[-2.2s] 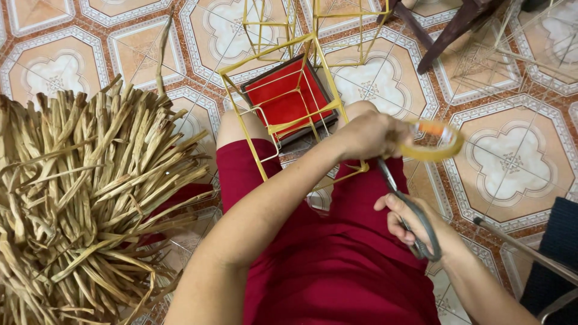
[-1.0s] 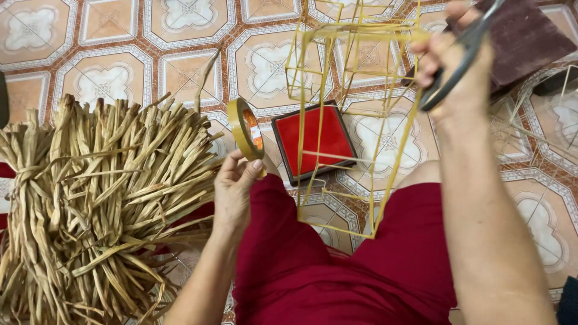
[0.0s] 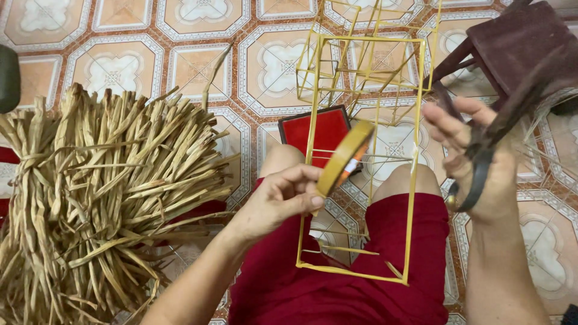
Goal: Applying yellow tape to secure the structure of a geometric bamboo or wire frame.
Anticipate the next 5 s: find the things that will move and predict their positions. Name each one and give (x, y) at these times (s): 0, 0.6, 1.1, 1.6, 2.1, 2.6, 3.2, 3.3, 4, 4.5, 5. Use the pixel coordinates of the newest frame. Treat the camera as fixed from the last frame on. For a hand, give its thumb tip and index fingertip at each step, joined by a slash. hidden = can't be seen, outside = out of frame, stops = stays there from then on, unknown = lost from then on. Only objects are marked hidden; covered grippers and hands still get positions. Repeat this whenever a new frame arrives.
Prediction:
roll of yellow tape: (345, 158) (359, 153) (370, 154) (470, 170) (449, 179) (421, 168) (416, 168) (403, 162) (372, 159) (519, 194) (478, 182)
black-handled scissors: (488, 135) (422, 131) (435, 126) (532, 139) (484, 154) (438, 152) (477, 152) (464, 145) (411, 144) outside (505, 170)
yellow-taped wire box frame: (363, 158) (359, 156) (365, 154) (365, 156) (362, 158) (353, 158) (342, 158) (349, 154) (386, 160) (382, 165) (375, 164)
left hand: (320, 202)/(328, 182) (299, 142)/(298, 125) (309, 145)/(309, 135) (313, 141)/(316, 148) (312, 135)/(313, 152) (369, 155)/(371, 145) (379, 164)/(374, 162) (371, 149)/(362, 159) (322, 136)/(332, 138) (317, 151)/(315, 155) (308, 148)/(306, 153)
right hand: (450, 132)/(466, 98) (391, 152)/(390, 121) (407, 143)/(405, 118) (491, 155)/(489, 132) (454, 167)/(462, 148) (418, 166)/(429, 148) (443, 165)/(442, 138) (429, 160)/(431, 128) (376, 167)/(386, 136) (552, 184)/(554, 164) (475, 177)/(494, 168)

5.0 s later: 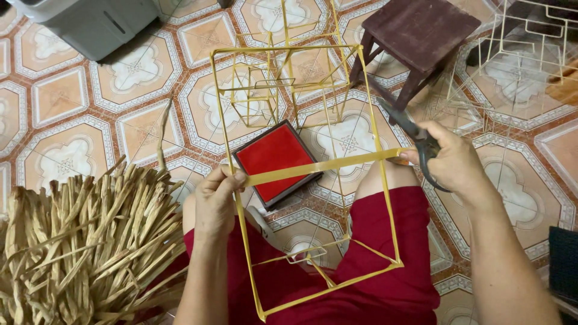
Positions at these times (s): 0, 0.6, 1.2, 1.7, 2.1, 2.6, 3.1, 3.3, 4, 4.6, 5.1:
roll of yellow tape: (404, 157) (374, 158) (367, 159) (400, 153) (363, 164) (345, 183) (465, 218) (439, 214) (376, 196) (402, 203) (406, 211)
black-handled scissors: (420, 140) (387, 146) (378, 155) (448, 145) (433, 135) (405, 153) (488, 212) (463, 207) (382, 190) (426, 207) (426, 209)
yellow-taped wire box frame: (305, 172) (298, 175) (286, 181) (280, 170) (295, 178) (327, 185) (326, 196) (328, 193) (316, 184) (325, 186) (323, 187)
left hand: (241, 176)/(241, 181) (242, 189)/(247, 185) (301, 201)/(314, 163) (353, 152)/(360, 143) (299, 170)/(298, 169) (287, 187)/(290, 195) (277, 207)/(281, 203) (277, 203)/(281, 201) (295, 186)/(296, 177) (374, 189)/(366, 169) (395, 205)/(402, 187)
right hand: (399, 154)/(413, 141) (386, 161)/(379, 136) (384, 167)/(375, 139) (409, 155)/(408, 128) (400, 172)/(389, 123) (372, 179)/(365, 142) (454, 223)/(455, 189) (432, 216)/(434, 191) (371, 202)/(376, 176) (398, 206)/(415, 181) (397, 207)/(421, 182)

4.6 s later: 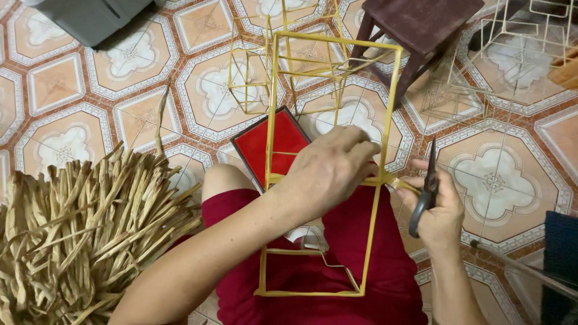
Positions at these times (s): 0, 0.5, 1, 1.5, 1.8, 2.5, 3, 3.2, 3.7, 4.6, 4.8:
roll of yellow tape: (404, 186) (408, 194) (413, 200) (426, 193) (472, 150) (273, 138) (221, 163) (216, 165) (220, 161) (196, 78) (222, 77)
black-handled scissors: (428, 190) (428, 192) (390, 259) (391, 235) (422, 201) (378, 243) (379, 227) (371, 210) (343, 212) (221, 71) (211, 81)
yellow-taped wire box frame: (325, 167) (322, 168) (322, 168) (322, 168) (322, 168) (328, 176) (322, 165) (302, 146) (280, 154) (136, 44) (154, 56)
left hand: (375, 170)/(367, 150) (396, 188)/(403, 170) (374, 182)/(380, 177) (406, 191)/(416, 189) (437, 162)/(464, 150) (263, 185)/(264, 166) (238, 186)/(226, 169) (237, 184)/(225, 167) (238, 175)/(230, 165) (218, 104)/(209, 91) (229, 100)/(227, 90)
right hand: (399, 189)/(417, 164) (398, 190)/(423, 164) (381, 273)/(368, 258) (382, 230)/(362, 231) (394, 198)/(396, 192) (357, 254)/(359, 236) (354, 235)/(354, 217) (347, 214)/(346, 197) (330, 223)/(330, 201) (209, 85)/(210, 89) (197, 83)/(197, 76)

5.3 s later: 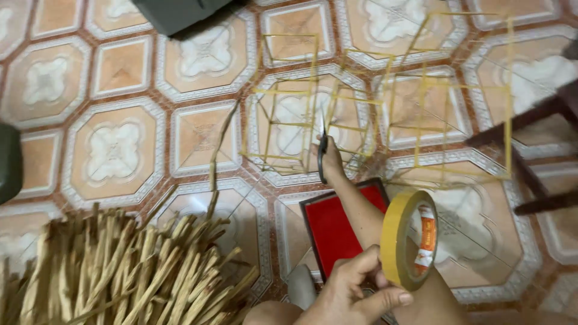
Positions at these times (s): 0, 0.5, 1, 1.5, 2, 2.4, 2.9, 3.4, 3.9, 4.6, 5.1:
roll of yellow tape: (409, 239) (425, 268) (434, 261) (446, 266) (449, 267) (431, 257) (393, 230) (248, 290) outside outside outside
black-handled scissors: (322, 144) outside outside outside outside outside outside outside outside outside outside
yellow-taped wire box frame: (284, 108) (274, 117) stops
left hand: (408, 299)/(407, 271) (402, 313)/(411, 288) (414, 304)/(418, 282) (423, 307)/(423, 293) (433, 303)/(431, 291) (423, 294)/(421, 279) (391, 269)/(388, 252) (279, 321)/(270, 296) outside outside outside
right hand: (313, 145)/(321, 138) outside outside outside outside outside outside outside outside outside outside

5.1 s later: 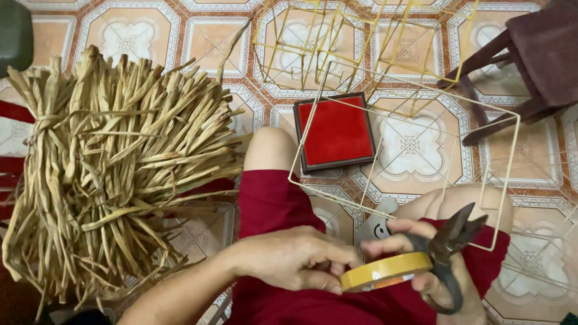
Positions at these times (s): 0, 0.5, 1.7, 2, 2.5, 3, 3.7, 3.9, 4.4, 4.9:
roll of yellow tape: (386, 272) (337, 213) (507, 255) (498, 246) (491, 242) (483, 249) (407, 272) (371, 270) (351, 253) (372, 285)
black-handled scissors: (441, 251) (386, 233) (520, 257) (500, 237) (503, 238) (497, 249) (443, 289) (394, 269) (394, 263) (430, 314)
white wire box frame: (406, 153) (402, 166) (397, 148) (404, 149) (393, 150) (381, 152) (416, 216) (407, 218) (379, 214) (399, 212)
left hand: (337, 291)/(357, 274) (287, 179)/(282, 170) (284, 172)/(278, 159) (309, 186)/(315, 180) (374, 218)/(351, 207) (457, 250)/(452, 245) (382, 282)/(363, 256) (345, 266)/(335, 255) (312, 249)/(316, 238) (320, 256)/(322, 248)
right hand: (423, 281)/(404, 221) (357, 239)/(351, 209) (490, 263)/(521, 247) (482, 244)/(509, 228) (482, 243)/(516, 233) (480, 257)/(512, 238) (418, 294)/(436, 254) (382, 280)/(387, 247) (374, 272)/(371, 243) outside/(381, 271)

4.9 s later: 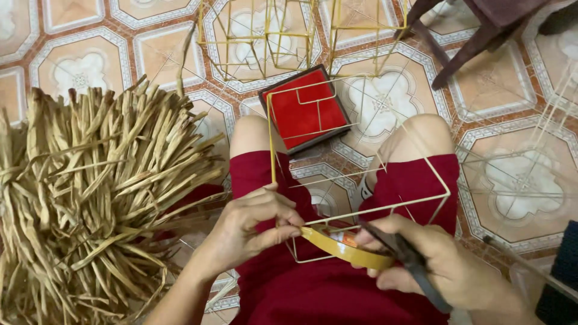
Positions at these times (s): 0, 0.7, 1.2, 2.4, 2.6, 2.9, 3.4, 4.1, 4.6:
roll of yellow tape: (350, 248) (471, 201) (453, 181) (333, 154) (318, 151) (309, 175) (567, 258) (500, 198) (473, 203)
black-handled scissors: (408, 260) (521, 205) (486, 179) (366, 135) (346, 145) (347, 178) (439, 191) (551, 206) (533, 209)
white wire box frame: (352, 172) (345, 171) (349, 171) (350, 199) (380, 196) (372, 184) (354, 181) stops
left hand: (296, 234)/(297, 226) (291, 221)/(288, 216) (295, 217)/(309, 183) (299, 145)/(298, 163) (285, 136)/(287, 148) (266, 152)/(272, 146) (259, 175)/(258, 175) (249, 168)/(257, 169) (363, 176)/(346, 169)
right hand: (373, 287)/(356, 233) (489, 227)/(492, 207) (454, 183)/(454, 164) (339, 173)/(338, 135) (320, 173)/(329, 140) (318, 202)/(322, 162) (566, 267)/(564, 256) (508, 204)/(520, 184) (497, 208)/(501, 192)

